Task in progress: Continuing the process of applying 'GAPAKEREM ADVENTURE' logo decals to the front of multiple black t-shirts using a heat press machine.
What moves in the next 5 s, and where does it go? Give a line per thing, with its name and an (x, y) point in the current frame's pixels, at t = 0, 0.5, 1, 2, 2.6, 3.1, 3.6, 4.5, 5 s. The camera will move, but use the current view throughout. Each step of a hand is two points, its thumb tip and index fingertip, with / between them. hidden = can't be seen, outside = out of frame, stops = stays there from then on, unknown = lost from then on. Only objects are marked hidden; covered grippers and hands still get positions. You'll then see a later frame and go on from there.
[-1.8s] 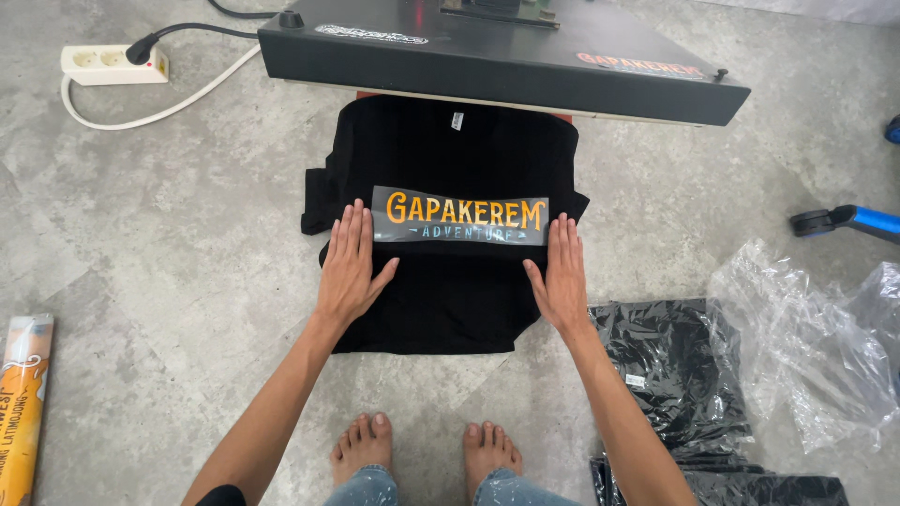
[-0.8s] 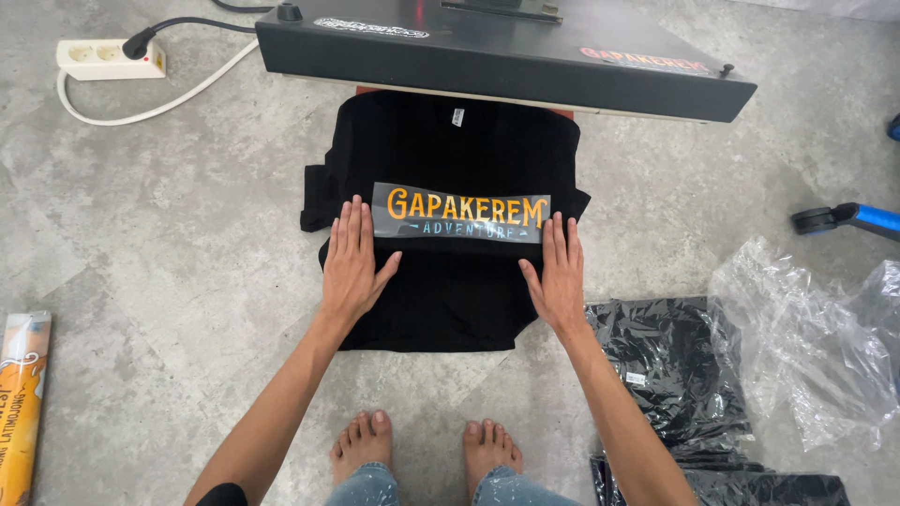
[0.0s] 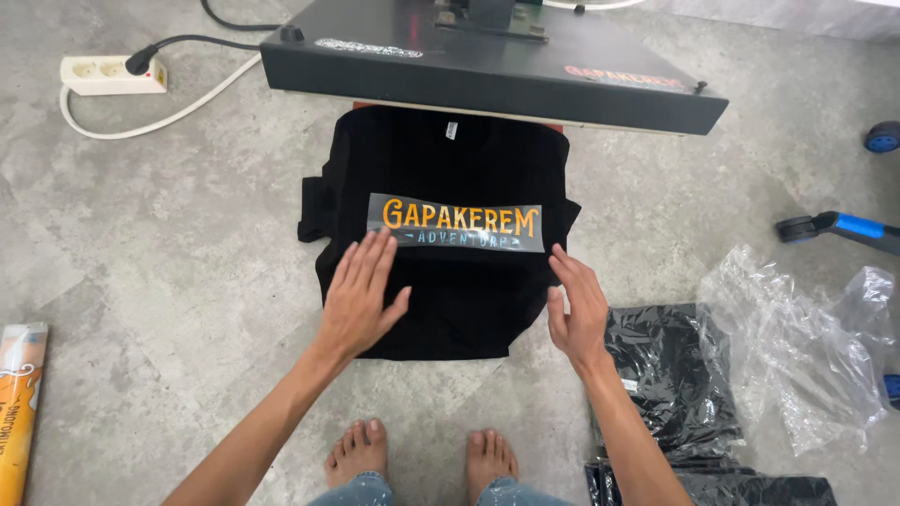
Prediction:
black heat press lid with lever handle: (491, 49) (491, 49) (496, 59) (459, 147) (455, 169) (462, 199) (459, 169) (458, 155) (456, 159)
left hand: (414, 296)/(396, 245) (533, 139)/(564, 32) unknown
right hand: (553, 293)/(550, 263) (657, 113)/(669, 50) unknown

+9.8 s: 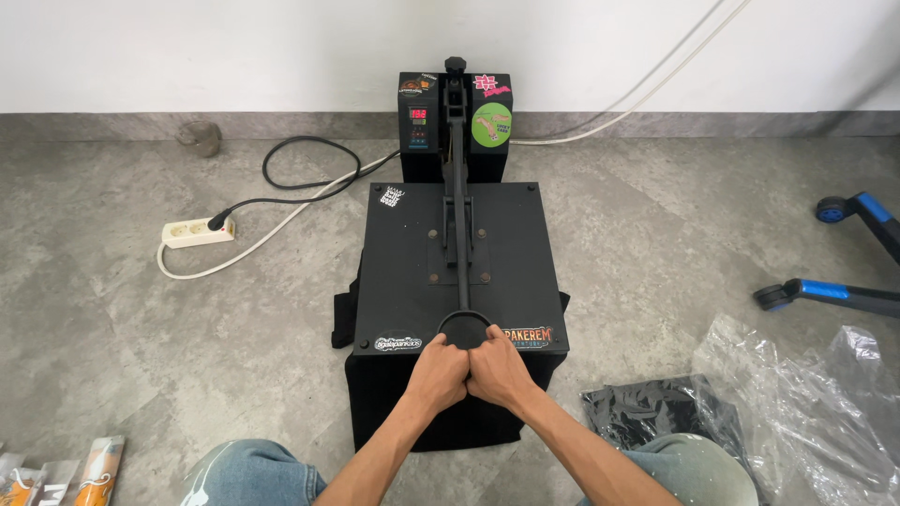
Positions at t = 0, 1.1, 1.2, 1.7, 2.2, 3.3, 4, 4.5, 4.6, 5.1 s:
black heat press lid with lever handle: (457, 263) (457, 263) (457, 263) (457, 263) (458, 263) (464, 276) (448, 219) (471, 212) (471, 208) (469, 194)
left hand: (457, 383)/(455, 390) (457, 383)/(454, 389) (457, 382)/(454, 389) (457, 382)/(455, 389) (458, 381)/(456, 389) (462, 360)/(464, 367) (471, 180)/(476, 192) outside outside outside
right hand: (480, 381)/(484, 386) (478, 380)/(484, 385) (479, 380)/(485, 385) (480, 380)/(485, 384) (480, 379)/(484, 384) (473, 353)/(484, 366) (508, 180)/(520, 189) outside outside outside

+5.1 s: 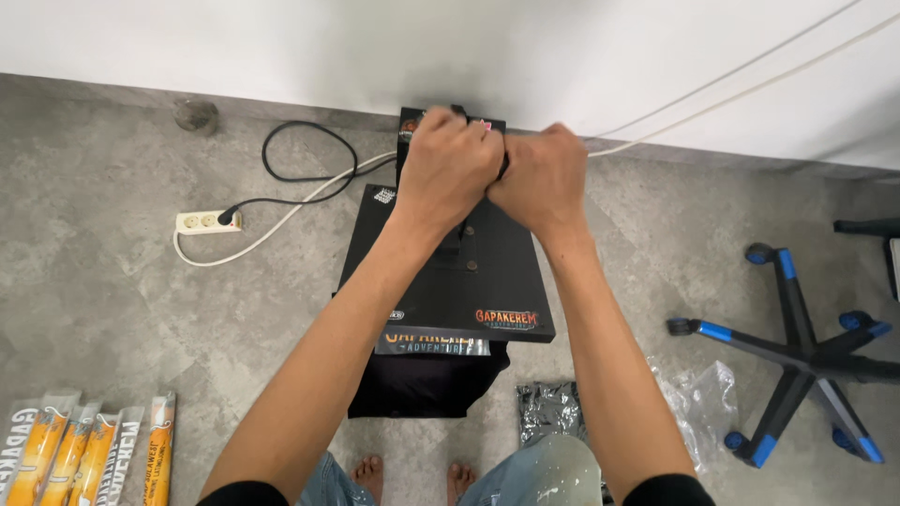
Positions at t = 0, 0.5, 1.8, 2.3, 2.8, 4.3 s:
black t-shirt with logo decal: (426, 374) (426, 374) (417, 382) outside outside outside
left hand: (479, 148)/(482, 169) (389, 299)/(390, 294) (345, 384)/(337, 367) outside outside outside

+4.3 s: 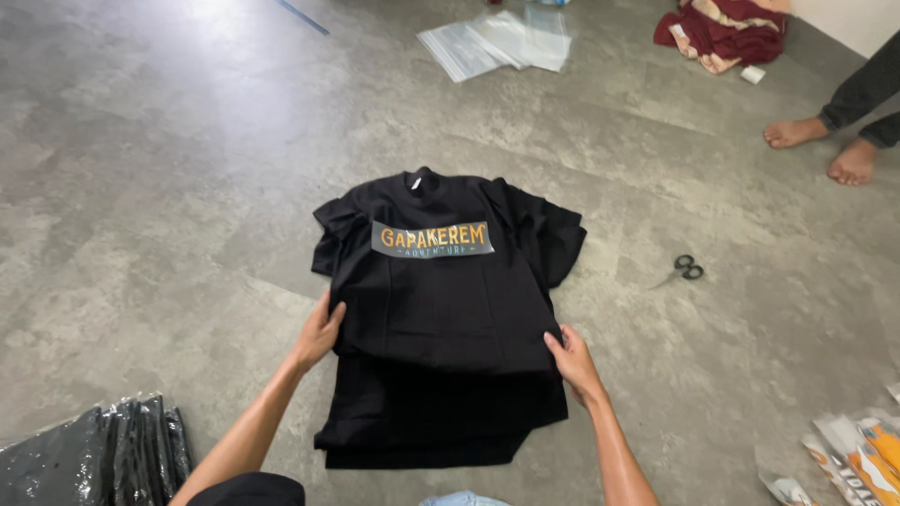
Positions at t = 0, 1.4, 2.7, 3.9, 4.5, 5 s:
left hand: (348, 301)/(347, 277) (329, 246)/(320, 260) (394, 370)/(386, 328) (571, 505)/outside outside outside
right hand: (544, 342)/(542, 337) (527, 274)/(519, 248) (507, 350)/(522, 315) outside outside outside

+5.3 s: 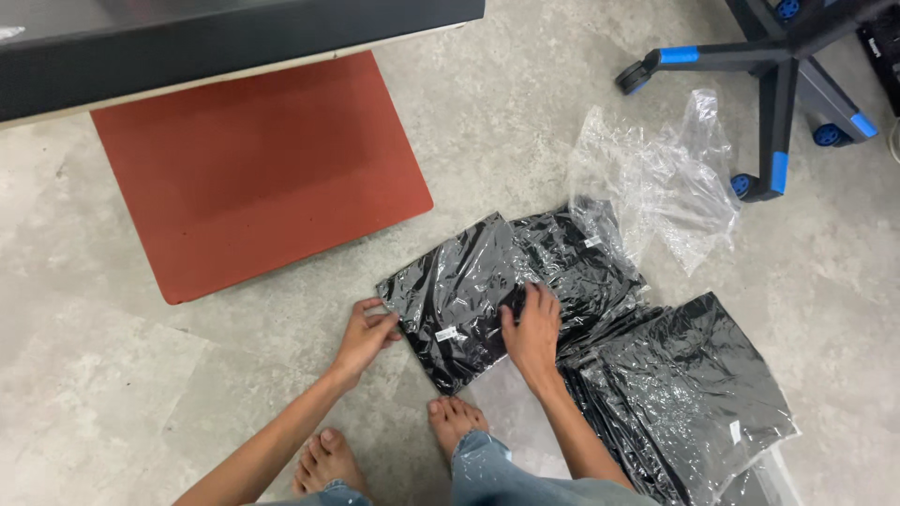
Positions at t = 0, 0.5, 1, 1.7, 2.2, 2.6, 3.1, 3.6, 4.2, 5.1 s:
folded plain black t-shirt: (457, 299) (479, 291) (443, 280) (446, 285) (446, 291) (440, 292) (441, 300) (446, 293) (450, 294) (359, 316)
clear plastic shirt bag: (457, 299) (478, 291) (443, 280) (446, 286) (445, 292) (439, 293) (439, 302) (445, 294) (458, 293) (544, 282)
left hand: (399, 320)/(383, 309) (407, 315)/(402, 305) (408, 380)/(418, 360) (372, 361)/(378, 364) (394, 316)/(384, 316) (369, 301)/(343, 283) (335, 280)/(326, 280) (363, 320)/(366, 312) (397, 309)/(376, 324) (400, 320)/(392, 311)
right hand: (504, 315)/(527, 291) (534, 310)/(548, 301) (577, 296)/(575, 280) (425, 362)/(423, 328) (413, 334)/(418, 292) (412, 337)/(415, 292) (420, 316)/(424, 268) (508, 287)/(521, 274) (519, 279)/(519, 279) (577, 197)/(568, 194)

